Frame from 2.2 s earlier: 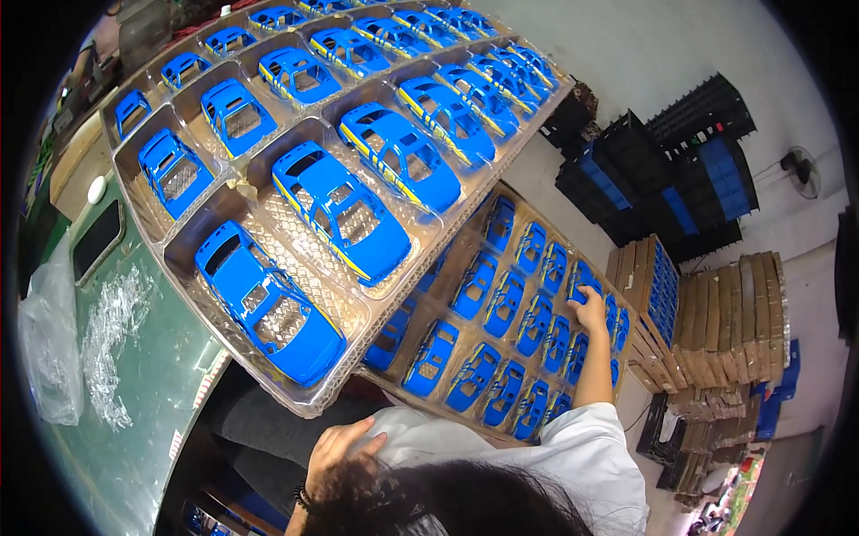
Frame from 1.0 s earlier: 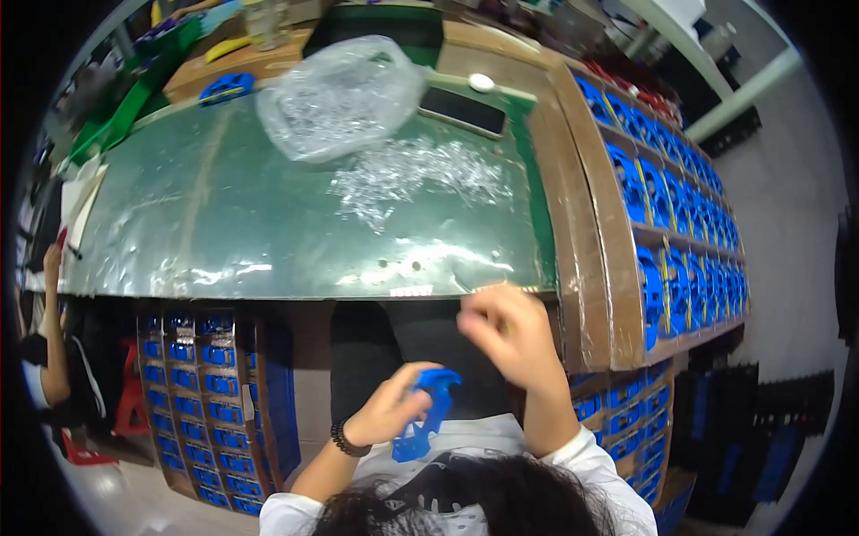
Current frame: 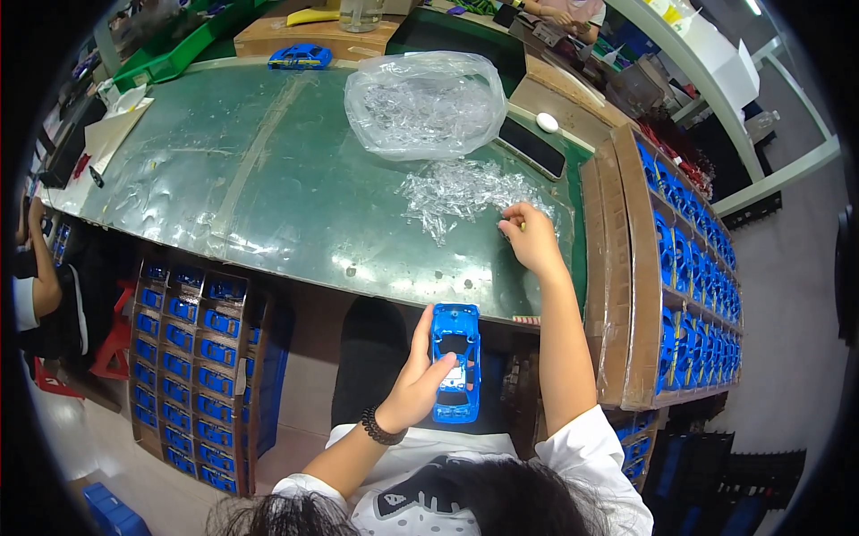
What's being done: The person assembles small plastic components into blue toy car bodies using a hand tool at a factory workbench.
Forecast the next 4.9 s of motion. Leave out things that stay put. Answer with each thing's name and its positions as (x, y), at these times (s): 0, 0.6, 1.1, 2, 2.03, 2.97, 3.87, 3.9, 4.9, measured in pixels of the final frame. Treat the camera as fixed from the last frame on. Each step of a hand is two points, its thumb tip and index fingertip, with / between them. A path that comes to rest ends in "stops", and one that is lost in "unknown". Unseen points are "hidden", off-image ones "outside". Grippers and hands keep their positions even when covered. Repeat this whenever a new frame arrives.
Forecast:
blue toy car body: (455, 362) (475, 354) (483, 364) (460, 356) (457, 354) (502, 341) (508, 344) (508, 344) (582, 488)
small yellow hand tool: hidden (522, 306) hidden hidden hidden (532, 361) (534, 367) (532, 368) (594, 516)
left hand: (452, 359)/(432, 306) (472, 355)/(460, 315) (480, 366)/(471, 316) (460, 357)/(474, 317) (452, 351)/(468, 312) (502, 341)/(490, 301) (506, 345)/(500, 304) (505, 345)/(499, 304) (522, 495)/(544, 500)
right hand: (500, 222)/(507, 219) (488, 302)/(492, 298) (489, 325)/(494, 324) (481, 322)/(484, 314) (477, 319)/(481, 311) (516, 342)/(510, 339) (520, 341)/(518, 342) (519, 342)/(517, 340) (572, 514)/(576, 512)

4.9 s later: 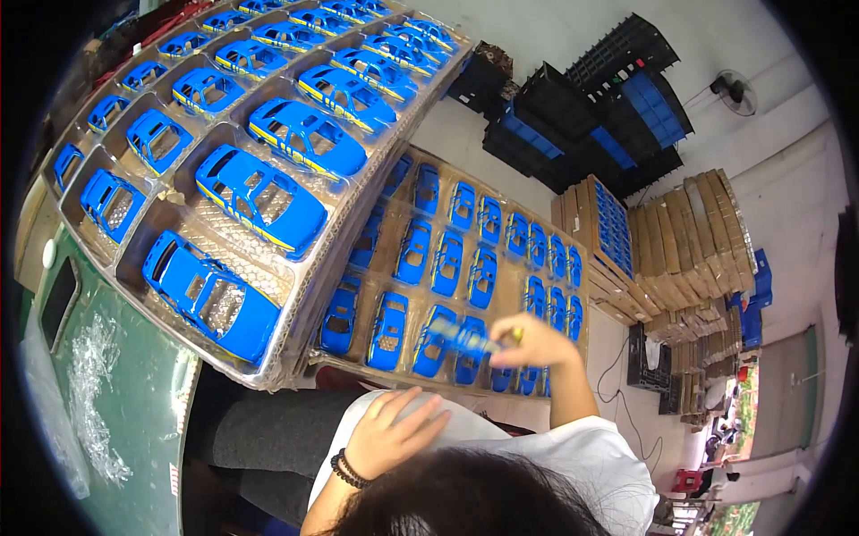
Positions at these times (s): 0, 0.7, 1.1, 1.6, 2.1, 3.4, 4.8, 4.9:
blue toy car body: (463, 338) (519, 292) stops
blue toy car body: (502, 374) (502, 374) (507, 373) outside outside (211, 476) (210, 461) (210, 465)
small yellow hand tool: (514, 335) (522, 338) (521, 351) (317, 446) (112, 408) (178, 424) (159, 416) (159, 420)
left hand: (420, 433)/(439, 416) (399, 431)/(411, 412) (395, 433)/(404, 414) (339, 464)/(312, 447) outside/(236, 513) (205, 466)/(177, 461) (201, 475)/(170, 462) (202, 479)/(168, 465)
right hand: (489, 368)/(495, 352) (517, 336)/(518, 333) (515, 348)/(521, 342) (290, 454)/(304, 466) (128, 426)/(122, 417) (178, 436)/(174, 431) (170, 438)/(167, 427) (168, 441)/(164, 428)

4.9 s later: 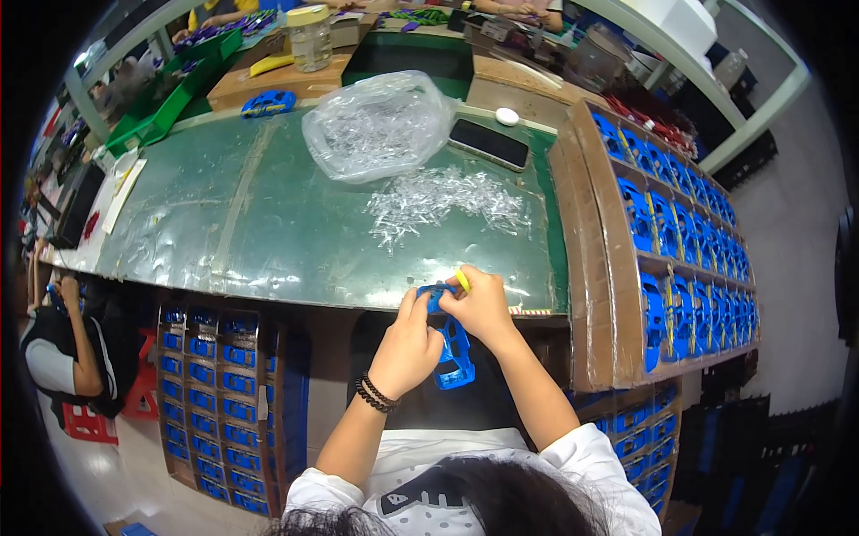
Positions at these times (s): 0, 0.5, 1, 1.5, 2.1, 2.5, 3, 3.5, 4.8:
blue toy car body: (447, 338) (509, 449) (582, 526) (580, 520) stops
blue toy car body: hidden (596, 532) (596, 532) (596, 532) (537, 469) (343, 405) (432, 358) (453, 343) (458, 343)
small yellow hand tool: (462, 280) (534, 451) outside outside (581, 475) (458, 205) (493, 247) (473, 295) (461, 290)
left hand: (430, 332)/(426, 295) (481, 454)/(503, 447) (544, 493)/(564, 498) (545, 490)/(564, 494) (515, 484)/(555, 449) (330, 415)/(346, 380) (423, 350)/(420, 317) (441, 334)/(415, 297) (442, 335)/(435, 306)
right hand: (444, 292)/(452, 285) (514, 478)/(519, 439) outside outside (536, 482)/(545, 472) (443, 211)/(452, 206) (462, 249)/(466, 246) (455, 298)/(458, 292) (456, 301)/(464, 297)

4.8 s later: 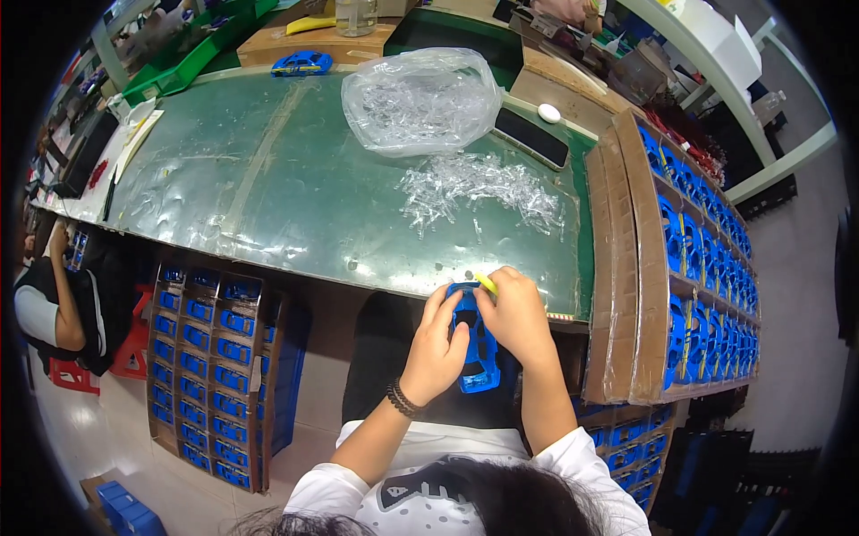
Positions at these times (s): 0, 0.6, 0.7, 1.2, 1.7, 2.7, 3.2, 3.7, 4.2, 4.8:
blue toy car body: (474, 338) (467, 334) (468, 332) (460, 339) (457, 412) outside stops
blue toy car body: (602, 529) (602, 529) (602, 529) (602, 529) (602, 529) (602, 529) (610, 529) (494, 413) (414, 376) (472, 351)
small yellow hand tool: (486, 283) (483, 285) (483, 281) (481, 285) (492, 411) outside (593, 531) (550, 383) (494, 234) (505, 311)
left hand: (462, 328)/(457, 296) (454, 323)/(452, 289) (453, 320)/(451, 286) (448, 327)/(449, 294) (446, 416)/(463, 412) (496, 419)/(508, 421) (497, 417)/(509, 416) (474, 420)/(489, 384) (409, 370)/(405, 335) (461, 342)/(447, 292)
right hand: (479, 294)/(488, 290) (478, 292)/(484, 287) (476, 291)/(483, 284) (471, 296)/(483, 292) (473, 443)/(473, 417) outside (592, 523)/(593, 530) (518, 374)/(516, 367) (483, 236)/(481, 235) (481, 305)/(488, 300)

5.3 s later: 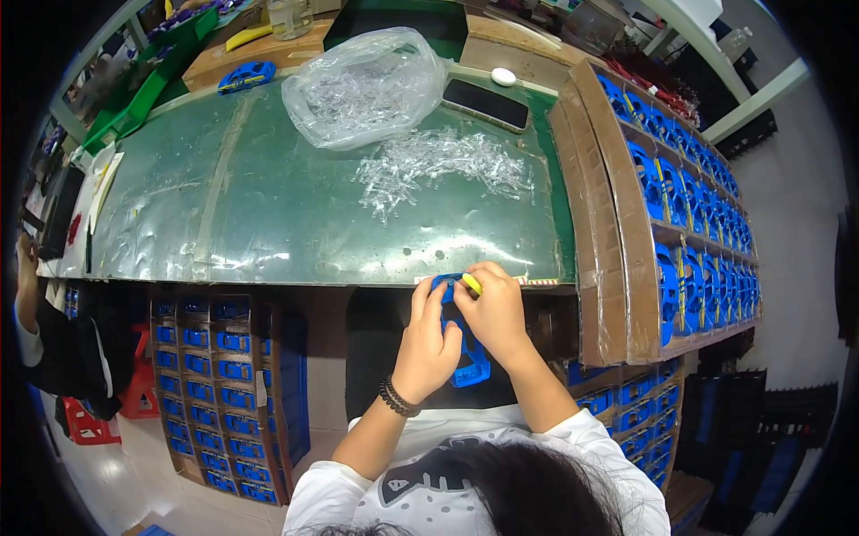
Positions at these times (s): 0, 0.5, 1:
blue toy car body: (462, 331) (455, 330) (406, 313)
small yellow hand tool: (471, 283) (465, 278) (419, 249)
left hand: (450, 324)/(440, 284) (438, 323)/(432, 282) (383, 296)/(395, 259)
right hand: (460, 285)/(467, 283) (456, 286)/(460, 276) (420, 260)/(430, 256)

